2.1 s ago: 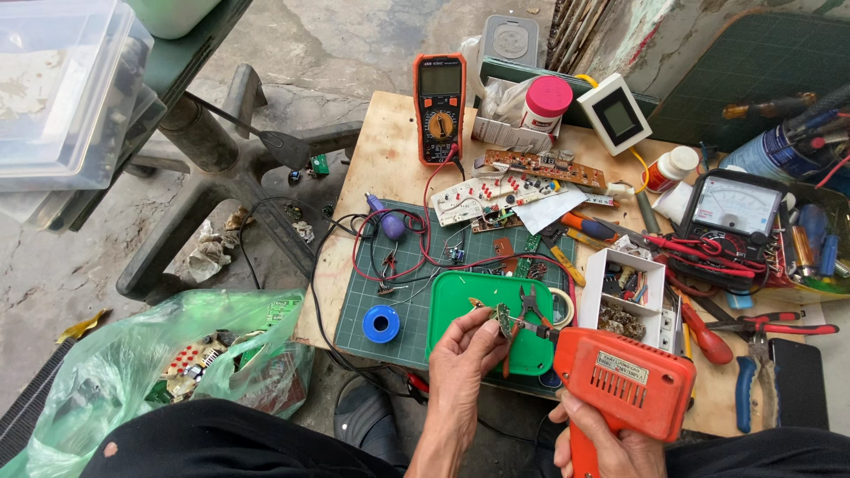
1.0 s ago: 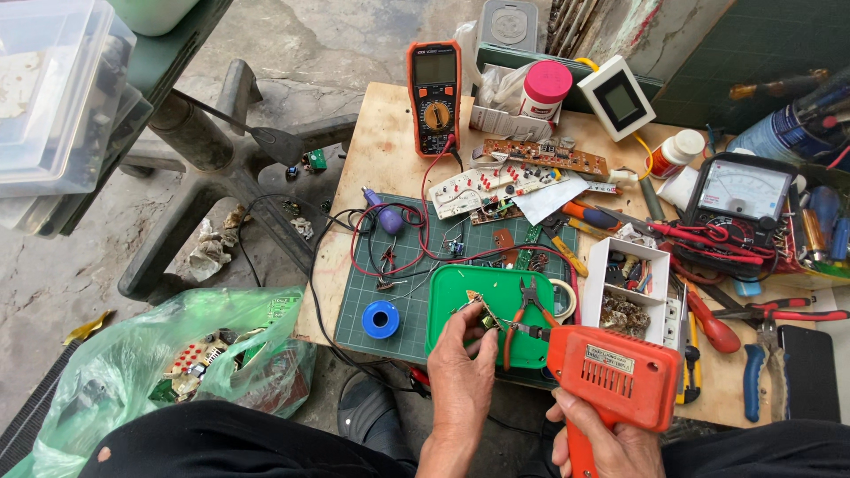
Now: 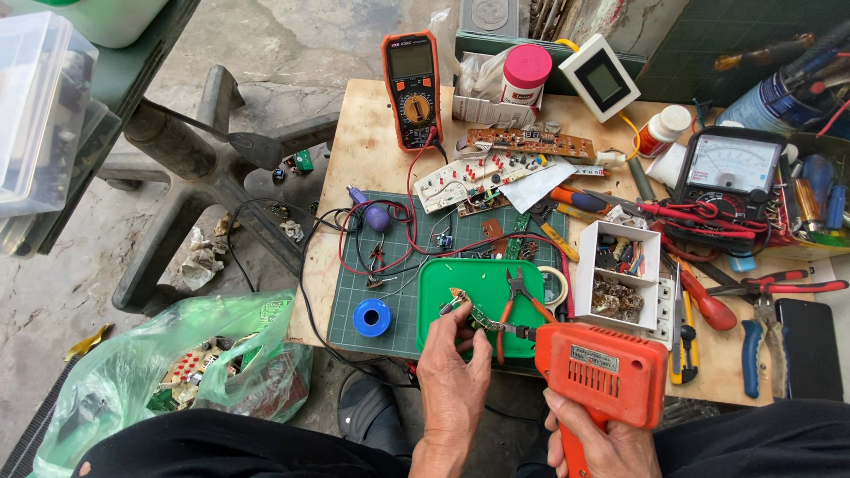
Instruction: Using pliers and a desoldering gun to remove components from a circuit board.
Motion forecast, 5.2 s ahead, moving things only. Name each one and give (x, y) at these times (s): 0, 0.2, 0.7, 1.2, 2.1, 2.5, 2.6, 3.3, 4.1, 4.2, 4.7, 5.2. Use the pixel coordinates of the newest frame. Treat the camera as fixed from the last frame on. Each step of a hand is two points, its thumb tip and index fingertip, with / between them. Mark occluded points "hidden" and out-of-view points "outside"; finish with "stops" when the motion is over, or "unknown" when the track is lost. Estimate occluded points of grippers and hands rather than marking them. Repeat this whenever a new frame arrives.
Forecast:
orange desoldering gun: (599, 374) (597, 374) (597, 374) (599, 376) (704, 380) (666, 295) (645, 287) (638, 305) stops
small green circuit board: (481, 319) (480, 319) (480, 320) (480, 322) (498, 336) stops
left hand: (478, 335)/(470, 303) (476, 336)/(470, 303) (476, 334)/(468, 303) (473, 333)/(472, 303) (477, 323)/(476, 303) (467, 290)/(481, 317) (460, 292)/(474, 317) (440, 291)/(455, 300) (390, 298)/(395, 289) (430, 304)/(438, 290) (475, 321)/(490, 311) (472, 320)/(478, 310)
right hand: (548, 391)/(550, 428) (546, 391)/(547, 431) (544, 391)/(547, 431) (544, 389)/(545, 430) (633, 371)/(619, 385) (650, 337)/(694, 318) (630, 325)/(677, 317) (614, 332)/(614, 318) (490, 290)/(495, 305) (478, 296)/(486, 300) (490, 320)/(487, 323) (487, 317)/(476, 324)

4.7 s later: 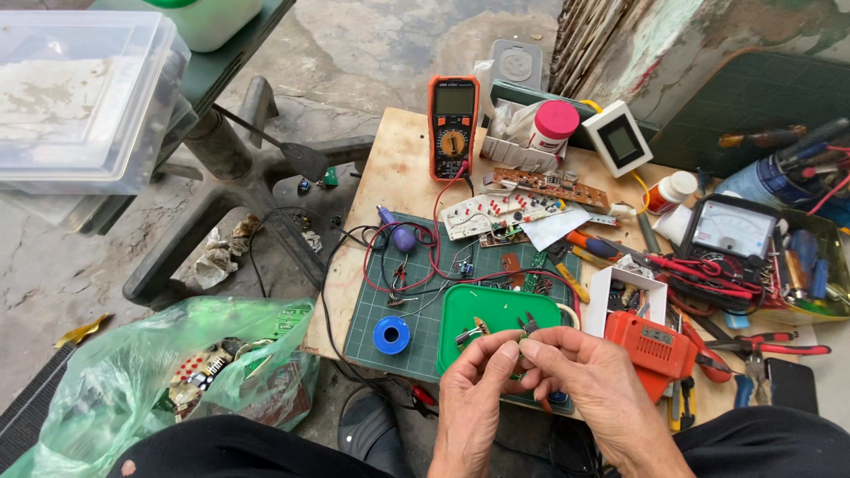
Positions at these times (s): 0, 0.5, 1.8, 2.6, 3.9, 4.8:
tiny dark electronic component: (519, 344) (511, 341) (474, 333) (510, 206) (490, 219) (500, 227)
left hand: (512, 346)/(523, 338) (505, 345)/(508, 336) (481, 341)/(479, 330) (557, 206)/(554, 205) (500, 192)/(499, 189) (505, 208)/(503, 207)
right hand: (525, 346)/(518, 349) (519, 344)/(505, 349) (592, 384)/(581, 381) outside/(847, 329) (627, 126)/(609, 134) (547, 180)/(530, 194)

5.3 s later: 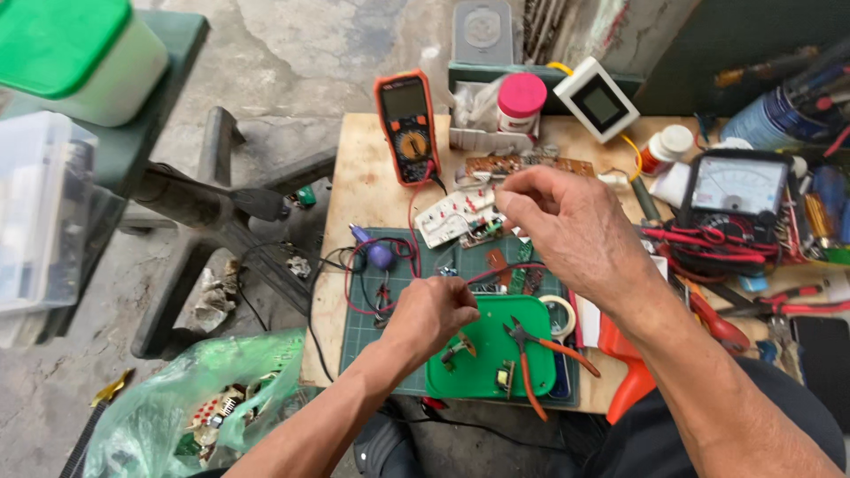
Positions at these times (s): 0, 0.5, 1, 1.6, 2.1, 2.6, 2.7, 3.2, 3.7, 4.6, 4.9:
tiny dark electronic component: (470, 288) (474, 327) stops
left hand: (477, 313)/(471, 311) (525, 389)/(501, 363) (499, 381)/(502, 363) (506, 397)/(500, 390) (517, 403)/(479, 358) (511, 404)/(467, 355) (511, 404)/(467, 355) (513, 408)/(474, 358) (516, 407)/(471, 356) (515, 403)/(480, 354) (514, 402)/(480, 353)
right hand: (504, 203)/(498, 212) (555, 218)/(550, 229) (539, 358)/(529, 353) (531, 384)/(523, 359) (546, 385)/(532, 356) (543, 384)/(529, 355) (543, 385)/(528, 354) (543, 388)/(529, 355) (546, 384)/(533, 355) (540, 386)/(530, 359) (540, 390)/(533, 358)

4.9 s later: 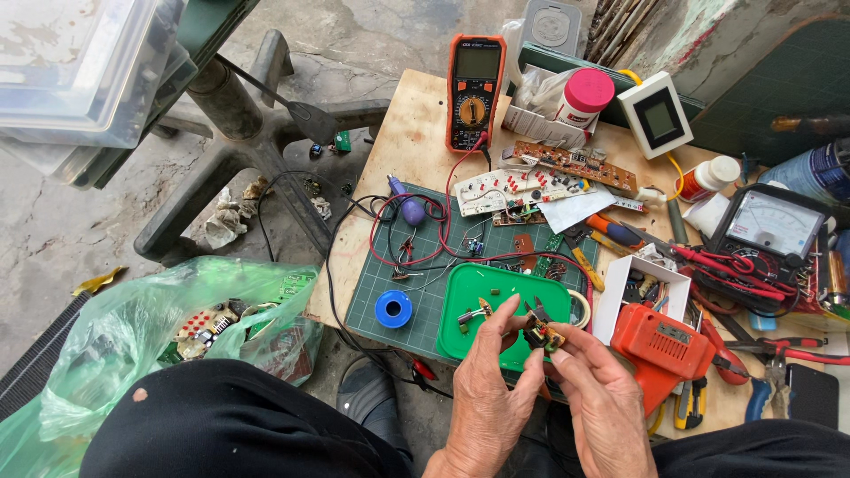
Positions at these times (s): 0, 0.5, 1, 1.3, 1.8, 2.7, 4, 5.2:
left hand: (538, 353)/(517, 298) (525, 340)/(533, 328) (517, 336)/(526, 328) (529, 339)/(535, 323) (537, 350)/(537, 321) (526, 349)/(537, 317) (532, 349)/(541, 322) (522, 338)/(526, 324)
right hand: (557, 355)/(553, 326) (540, 360)/(541, 324) (527, 358)/(545, 333) (539, 361)/(553, 336) (541, 360)/(553, 330) (552, 351)/(546, 329) (537, 366)/(560, 337) (629, 377)/(666, 376)

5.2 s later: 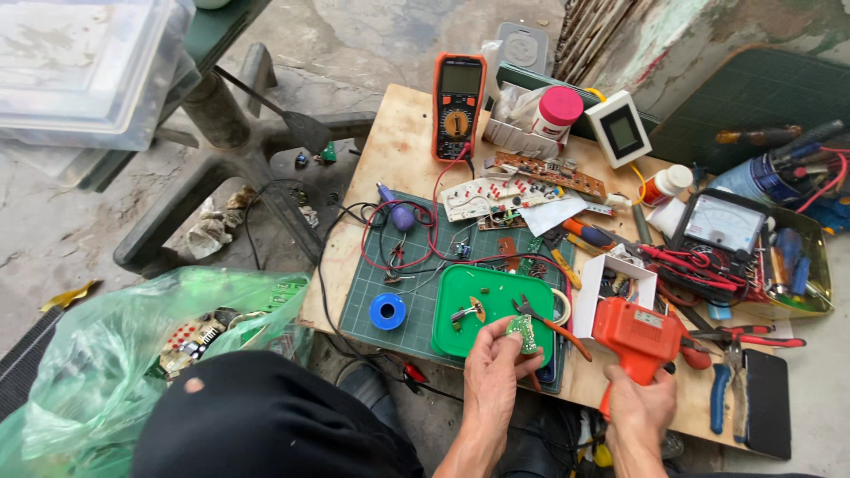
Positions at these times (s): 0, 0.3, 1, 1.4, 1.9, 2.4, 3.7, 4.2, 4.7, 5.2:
orange desoldering gun: (637, 333) (777, 356) (710, 365) (713, 367) (760, 395) (652, 421) (627, 410) (606, 403) (604, 399) (602, 398)
small green circuit board: (523, 335) (516, 341) (515, 342) (514, 342) (515, 340) (511, 342) (507, 337) stops
left hand: (514, 334)/(516, 321) (509, 341)/(511, 328) (508, 342)/(506, 329) (508, 342)/(505, 329) (507, 340)/(504, 329) (506, 342)/(503, 330) (503, 339)/(503, 333) (499, 340)/(493, 327) stops
right hand: (609, 369)/(641, 367) (722, 373)/(688, 355) (655, 378)/(636, 407) (655, 379)/(637, 407) (682, 389)/(682, 381) (616, 420)/(611, 393) (573, 420)/(577, 401) (559, 418)/(556, 427) (556, 416)/(557, 421) (553, 414)/(565, 383)

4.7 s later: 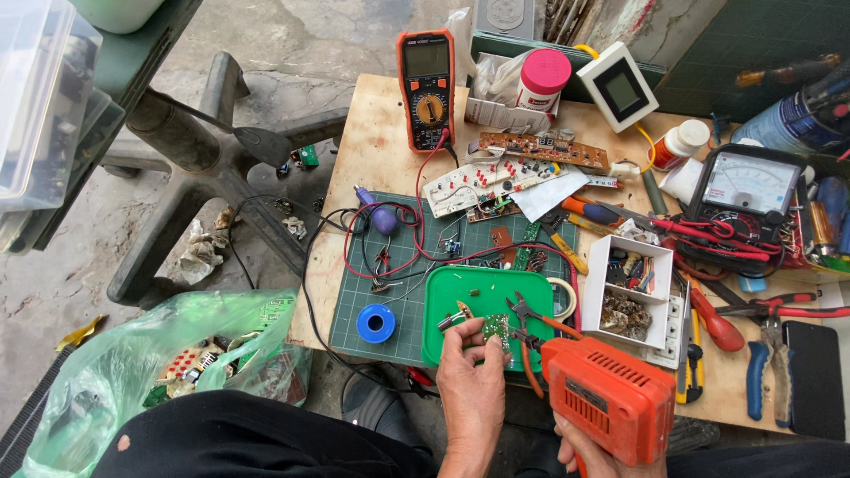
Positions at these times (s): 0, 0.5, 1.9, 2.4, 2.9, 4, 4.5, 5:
orange desoldering gun: (608, 396) (605, 396) (621, 400) (609, 395) (617, 398) (645, 388) (620, 394) (620, 392)
right hand: (560, 415)/(562, 420) (554, 414)/(567, 378) (562, 409)/(570, 413) (553, 406)/(558, 418) (555, 411)/(559, 402) (583, 392)/(581, 398) (566, 409)/(576, 400) (566, 405)/(565, 418)

